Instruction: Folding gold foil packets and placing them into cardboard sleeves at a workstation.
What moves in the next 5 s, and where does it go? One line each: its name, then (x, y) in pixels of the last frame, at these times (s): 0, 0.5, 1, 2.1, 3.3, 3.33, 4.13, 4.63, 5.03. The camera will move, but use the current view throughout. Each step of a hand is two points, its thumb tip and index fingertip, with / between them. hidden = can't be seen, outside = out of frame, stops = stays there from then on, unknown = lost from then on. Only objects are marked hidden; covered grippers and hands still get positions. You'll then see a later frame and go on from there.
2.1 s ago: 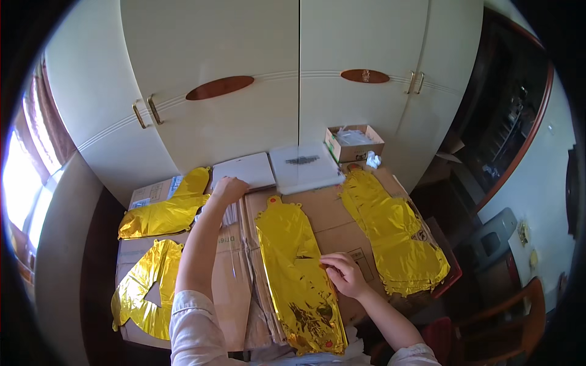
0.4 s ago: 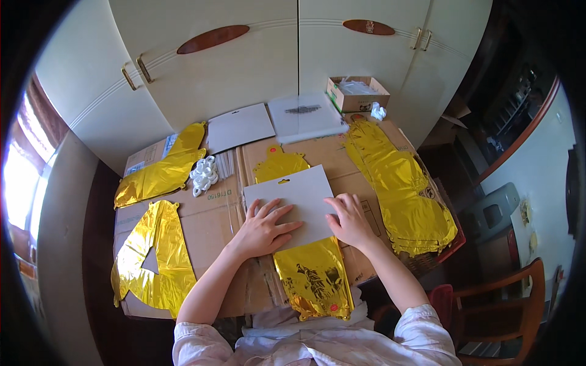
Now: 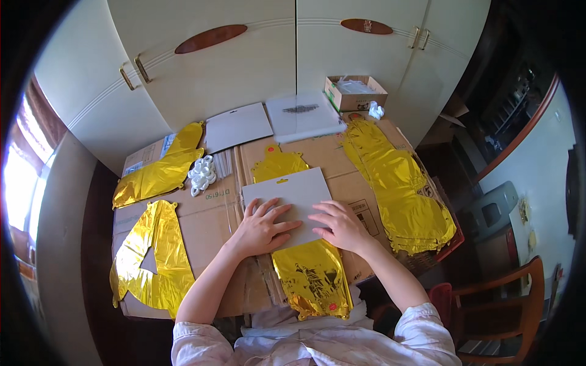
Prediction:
grey cardboard backing card with hang slot: (289, 209) (292, 209) (291, 209) (292, 208) (290, 209) (291, 208) (298, 226) stops
gold foil balloons with red stickers: (300, 247) (300, 247) (301, 245) (292, 202) (291, 199) (291, 198) (297, 212) stops
left hand: (288, 236)/(298, 224) (290, 238)/(299, 223) (288, 236)/(299, 222) (268, 230)/(273, 221) (322, 267)/(313, 226) (322, 267)/(314, 226) (325, 289)/(324, 251) (326, 289)/(326, 251) unknown
right hand: (315, 229)/(313, 217) (337, 280)/(320, 255) (338, 279)/(332, 271) (319, 252)/(314, 242) (325, 195)/(316, 188) (323, 191)/(315, 182) (329, 202)/(323, 190) (328, 246)/(323, 194) (314, 203)/(317, 179)

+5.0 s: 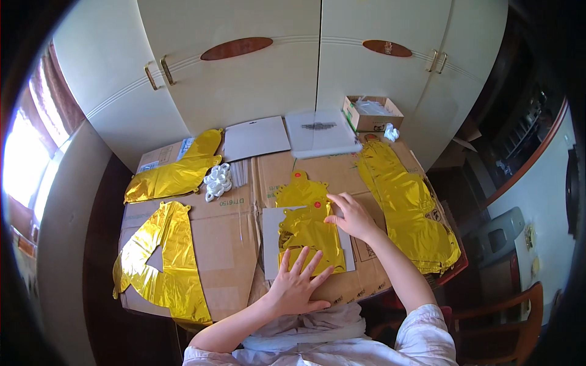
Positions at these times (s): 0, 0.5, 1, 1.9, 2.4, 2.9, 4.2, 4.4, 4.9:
grey cardboard backing card with hang slot: (307, 240) (307, 240) (307, 240) (307, 240) (305, 238) (304, 237) (383, 200) stops
right hand: (325, 219)/(329, 196) (322, 210)/(320, 203) (298, 245)/(283, 233) (345, 176)/(345, 164) (338, 209)/(339, 194) (337, 200)/(339, 196) (323, 246)/(318, 231) (327, 241)/(321, 226) (322, 258)/(315, 240)

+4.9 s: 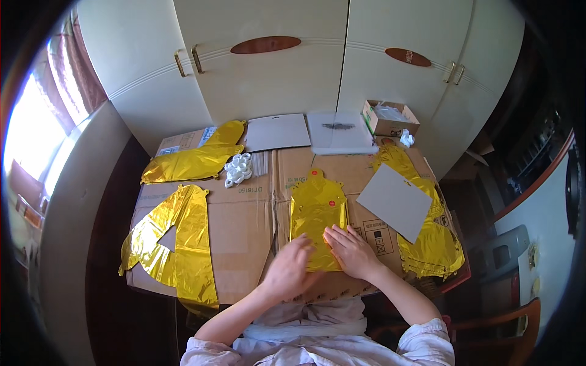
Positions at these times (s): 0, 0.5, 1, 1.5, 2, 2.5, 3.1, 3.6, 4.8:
gold foil balloons with red stickers: (319, 222) (318, 223) (318, 224) (318, 224) (319, 222) (318, 219) (320, 218) (321, 217) (339, 214)
left hand: (320, 272)/(311, 250) (291, 250)/(286, 250) (293, 254)/(287, 237) (291, 240)/(289, 212) (285, 234)/(290, 211) (288, 229)/(290, 205) (287, 240)/(292, 202) (284, 202)/(282, 184) (280, 249)/(287, 236)

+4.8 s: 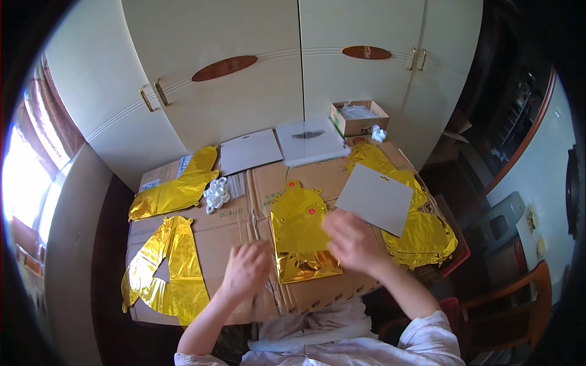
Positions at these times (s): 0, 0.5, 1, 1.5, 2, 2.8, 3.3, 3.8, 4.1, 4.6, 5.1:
grey cardboard backing card with hang slot: (375, 199) (375, 189) (310, 288) (312, 267) stops
gold foil balloons with red stickers: (303, 232) (303, 232) (303, 232) (303, 232) (303, 232) (288, 217) (285, 217) (287, 216) (288, 217) (283, 227) (296, 251)
left hand: (269, 265)/(273, 252) (310, 304)/(306, 284) (270, 304)/(263, 282) (301, 292)/(304, 269) (311, 287)/(307, 260) (316, 289)/(315, 261) (317, 290)/(315, 262) (317, 290)/(315, 261) (318, 290)/(315, 261) (317, 290)/(315, 261) (316, 291)/(308, 266)
right hand: (331, 247)/(327, 226) (382, 209)/(381, 202) (324, 323)/(311, 314) (322, 304)/(315, 297) (315, 203)/(320, 182) (311, 204)/(316, 186) (308, 204)/(307, 200) (306, 204)/(309, 189) (315, 221)/(316, 209) (321, 226)/(319, 219) (329, 239)/(320, 237)

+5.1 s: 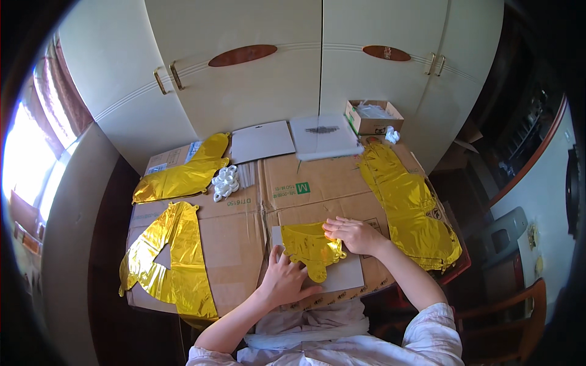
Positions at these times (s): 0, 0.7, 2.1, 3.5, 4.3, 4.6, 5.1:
gold foil balloons with red stickers: (312, 246) (307, 208) (311, 243) (318, 248) (311, 247) (310, 253) (315, 256)
left hand: (319, 288)/(312, 262) (319, 287)/(321, 258) (321, 285)/(313, 260) (316, 246)/(310, 221) (297, 245)/(290, 220) (290, 256)/(283, 229) (319, 247)/(331, 223)
right hand: (336, 236)/(327, 233) (319, 217)/(319, 200) (332, 240)/(319, 236) (328, 250)/(319, 233) (317, 245)/(326, 216) (319, 251)/(324, 218) (320, 253)/(332, 216)

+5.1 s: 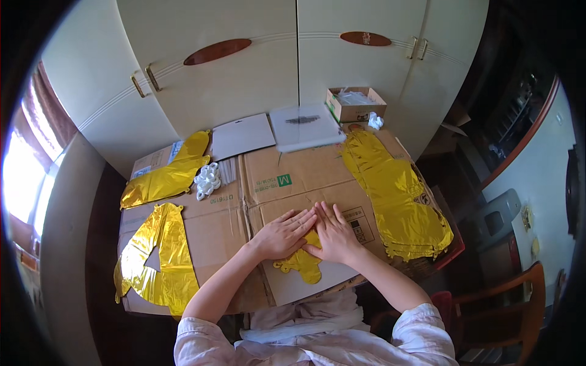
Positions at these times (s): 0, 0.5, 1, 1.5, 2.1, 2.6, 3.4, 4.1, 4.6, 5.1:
grey cardboard backing card with hang slot: (309, 260) (310, 262) (359, 284) (379, 215) stops
left hand: (304, 240)/(315, 215) (308, 247)/(321, 226) (310, 254)/(322, 227) (308, 249)/(322, 228) (308, 247)/(323, 224) (305, 243)/(321, 220) (303, 238)/(320, 217) (308, 244)/(324, 227) (311, 255)/(325, 230) (308, 262)/(321, 224)
right hand: (306, 245)/(316, 208) (335, 298)/(333, 269) (393, 284)/(391, 283) (404, 241)/(394, 227) (318, 286)/(316, 267) (308, 261)/(311, 250) (309, 249)/(310, 241) (292, 286)/(293, 261) (305, 288)/(307, 267) (310, 277)/(312, 258)

